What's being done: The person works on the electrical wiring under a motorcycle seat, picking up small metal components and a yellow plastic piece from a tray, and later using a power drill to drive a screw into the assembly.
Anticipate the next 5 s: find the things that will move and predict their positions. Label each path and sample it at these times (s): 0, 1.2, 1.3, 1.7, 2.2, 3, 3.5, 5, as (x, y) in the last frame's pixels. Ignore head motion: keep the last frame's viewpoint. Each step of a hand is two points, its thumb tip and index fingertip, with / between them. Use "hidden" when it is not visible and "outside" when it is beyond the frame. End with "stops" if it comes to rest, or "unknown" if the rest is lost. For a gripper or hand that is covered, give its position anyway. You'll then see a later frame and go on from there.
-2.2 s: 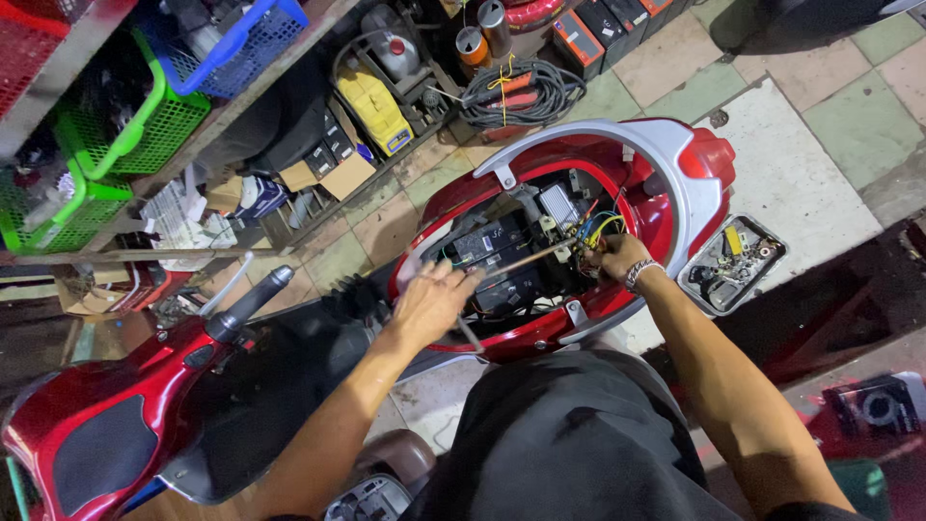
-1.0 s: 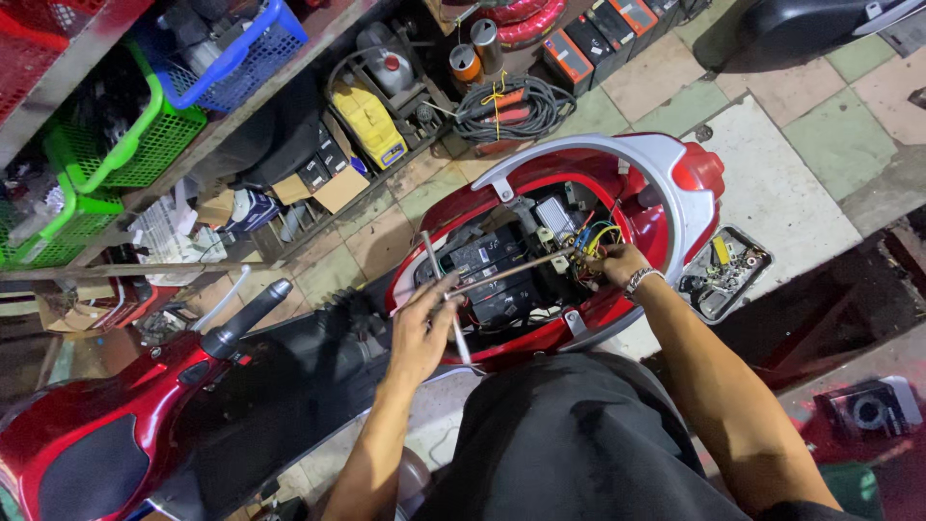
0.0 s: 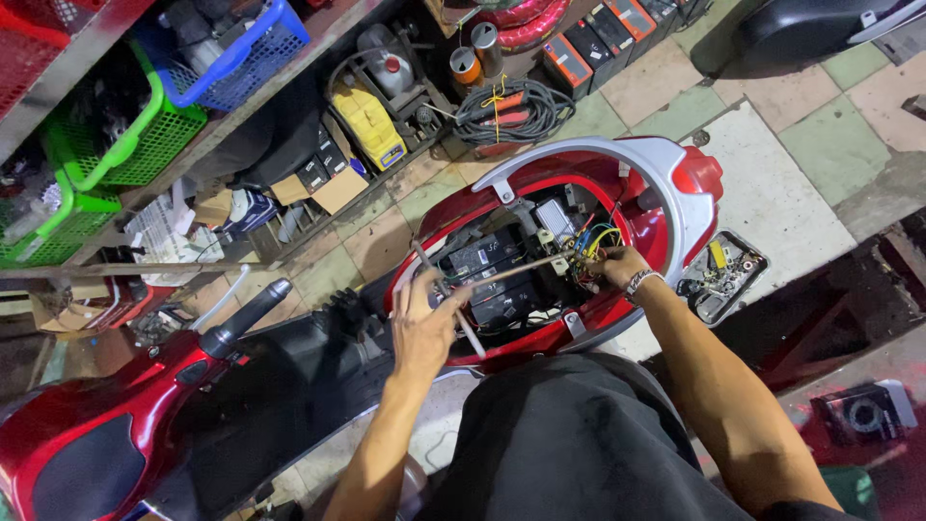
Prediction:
T-handle socket wrench: (501, 276) (503, 287) (503, 291) (503, 288) (513, 306) stops
left hand: (449, 308)/(466, 290) (480, 307)/(487, 308) (482, 312)/(475, 314) (467, 316)/(479, 308) (485, 326)/(498, 329) (487, 334)/(488, 316) (483, 331)/(485, 319) (470, 322)/(472, 290)

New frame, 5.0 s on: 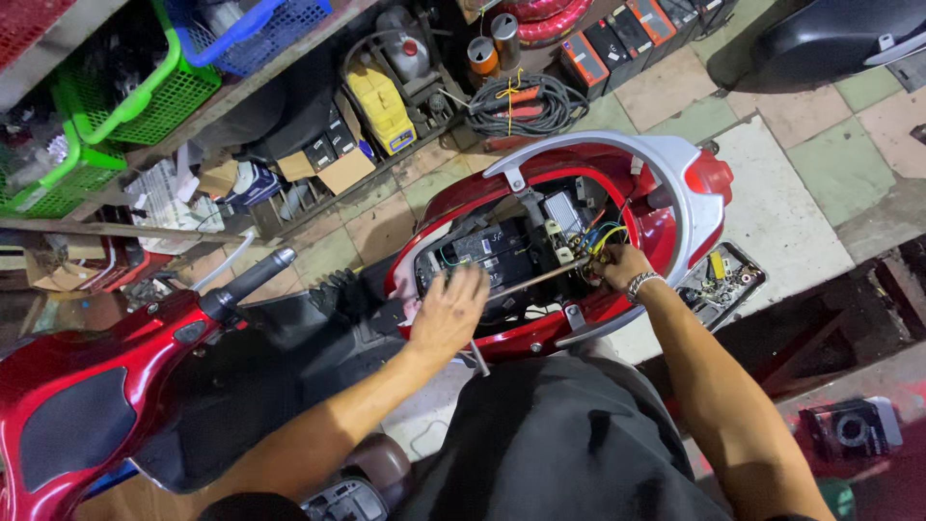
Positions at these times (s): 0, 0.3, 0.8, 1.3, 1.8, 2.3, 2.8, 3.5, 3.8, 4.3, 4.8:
T-handle socket wrench: (518, 287) (516, 279) (516, 280) (520, 292) (511, 288) (514, 309) (515, 311) (412, 333) (381, 367) hidden hidden
left hand: (474, 303)/(479, 270) (480, 294)/(457, 295) (463, 315)/(455, 275) (489, 315)/(493, 316) (483, 308)/(489, 312) (484, 323)/(499, 333) (492, 327)/(504, 336) (401, 395)/(413, 393) (405, 402)/(395, 404) (410, 353)/(400, 343) (492, 390)/(484, 388)
right hand: (593, 265)/(600, 265) (594, 266)/(599, 268) (590, 265)/(595, 268) (593, 268)/(599, 264) (591, 278)/(599, 266) (594, 276)/(603, 267) (593, 252)/(606, 267) (608, 259)/(619, 253) (524, 315)/(528, 285) (532, 416)/(533, 398) (646, 372)/(647, 368)

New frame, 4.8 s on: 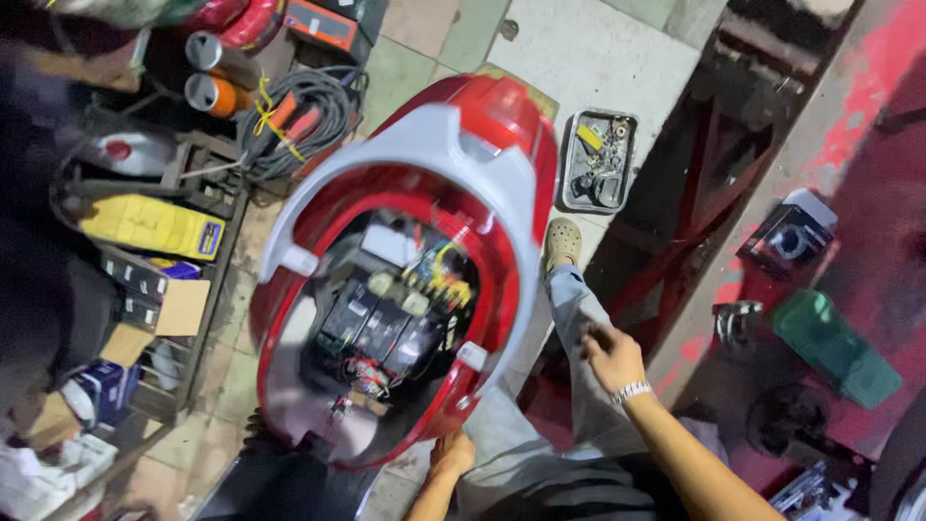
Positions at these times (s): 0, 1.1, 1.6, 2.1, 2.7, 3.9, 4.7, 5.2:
yellow plastic cover: (589, 139) (581, 142) (588, 166) (622, 222) (632, 207) stops
metal parts tray: (598, 161) (605, 150) (615, 155) (615, 155) (615, 155) (615, 155) (615, 155) (605, 166)
small silver cover plate: hidden hidden (634, 166) (634, 166) (634, 154) (666, 103) stops
left hand: (468, 439)/(462, 437) (570, 282)/(566, 289) (576, 211)/(572, 215) (601, 185)/(593, 184) (611, 177)/(603, 179) (597, 183)/(589, 179) (597, 142)/(592, 127) (569, 160)/(562, 161)
right hand: (583, 341)/(582, 333) (586, 159)/(588, 143) (577, 180)/(591, 174) (615, 221)/(608, 225) (624, 211)/(617, 213) (622, 204)/(617, 206) stops

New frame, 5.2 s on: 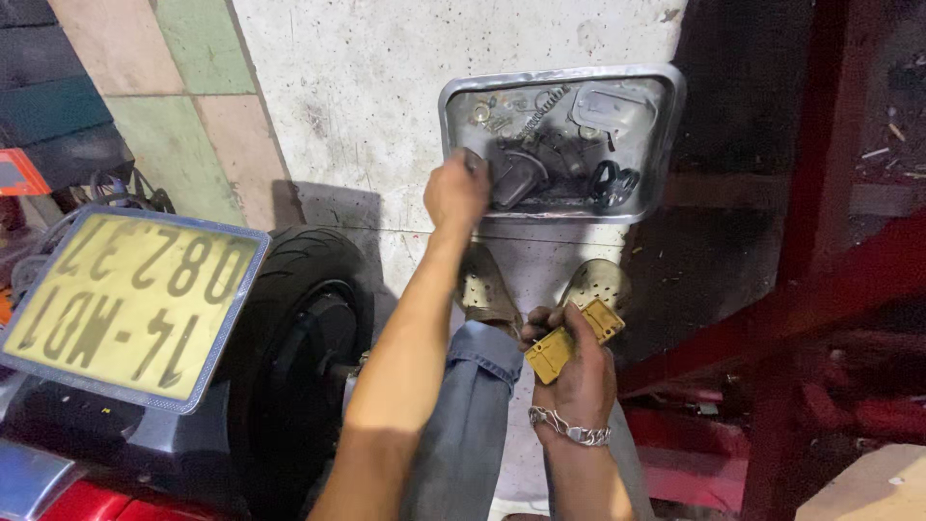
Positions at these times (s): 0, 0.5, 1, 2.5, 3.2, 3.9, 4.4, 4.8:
small silver cover plate: (609, 110) (609, 110) (609, 110) (563, 128) (520, 170) (488, 201) hidden hidden
small silver cover plate: (514, 177) (514, 177) (468, 147) (476, 145) (476, 145) (476, 145) (464, 142) (481, 182)
left hand: (481, 166)/(469, 169) (492, 180)/(484, 163) (433, 144)/(422, 138) (572, 160)/(555, 130) (523, 210)/(514, 180) (523, 224)/(521, 214) (495, 188)/(495, 155) (458, 194)/(458, 178)
right hand: (574, 308)/(559, 319) (572, 309)/(557, 320) (568, 310)/(552, 321) (562, 306)/(547, 319) (561, 306)/(546, 322) (557, 305)/(541, 320) stops

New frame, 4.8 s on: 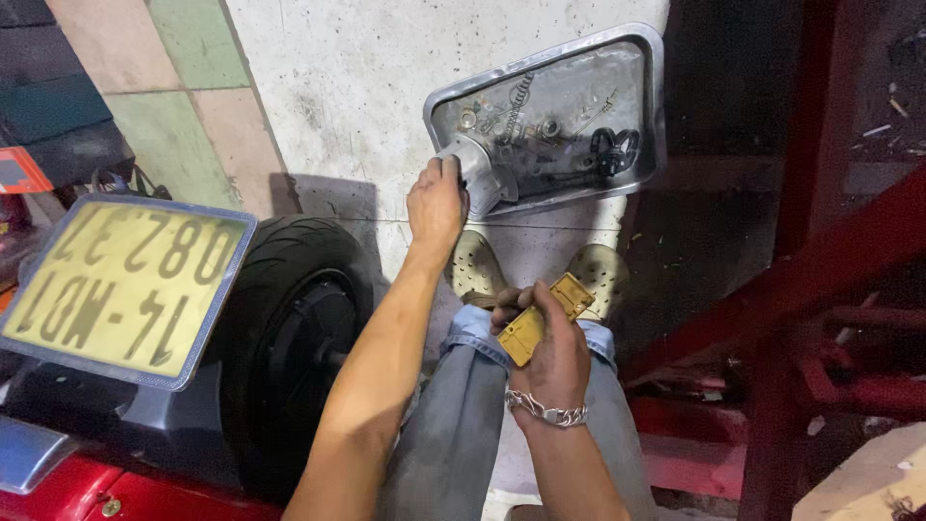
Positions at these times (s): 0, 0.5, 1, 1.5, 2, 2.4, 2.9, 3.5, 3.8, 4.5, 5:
yellow plastic cover: (546, 317) (545, 316) (547, 317) (544, 316) outside outside outside outside outside outside outside
small silver cover plate: (475, 169) (606, 130) (577, 115) (577, 115) (577, 115) hidden hidden hidden hidden hidden hidden
left hand: (452, 181)/(452, 165) (532, 182)/(526, 157) (520, 162)/(514, 137) (533, 216)/(532, 207) (501, 378)/(509, 369) outside outside outside outside outside outside
right hand: (542, 286)/(527, 303) (545, 286)/(530, 301) (548, 289)/(531, 302) (542, 286)/(527, 302) (566, 465)/(503, 483) outside outside outside outside outside outside

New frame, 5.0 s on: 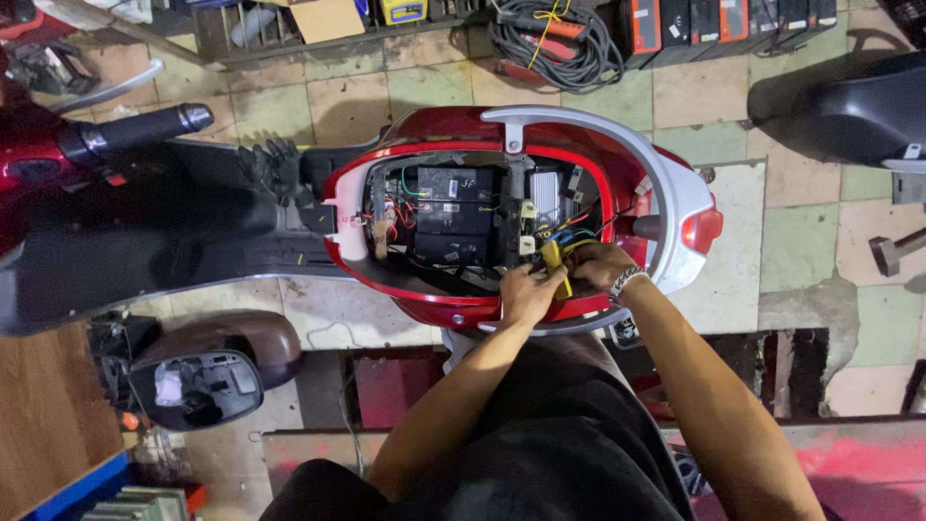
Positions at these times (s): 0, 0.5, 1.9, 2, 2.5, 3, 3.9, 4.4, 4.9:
yellow plastic cover: (556, 269) (544, 290) (550, 251) stops
left hand: (566, 269)/(548, 272) (552, 290)/(545, 293) (557, 248)/(542, 260) (558, 247)/(543, 262) (555, 248)/(544, 253) (547, 258)/(532, 251) (529, 230)/(548, 220) (532, 230)/(548, 221) (544, 232)/(549, 220)
right hand: (577, 273)/(573, 258) (568, 260)/(568, 259) (569, 267)/(574, 260) (569, 268)/(574, 259) (566, 268)/(565, 265) (560, 271)/(571, 258) (559, 260)/(570, 265) (551, 266)/(570, 264) (551, 267)/(566, 268)

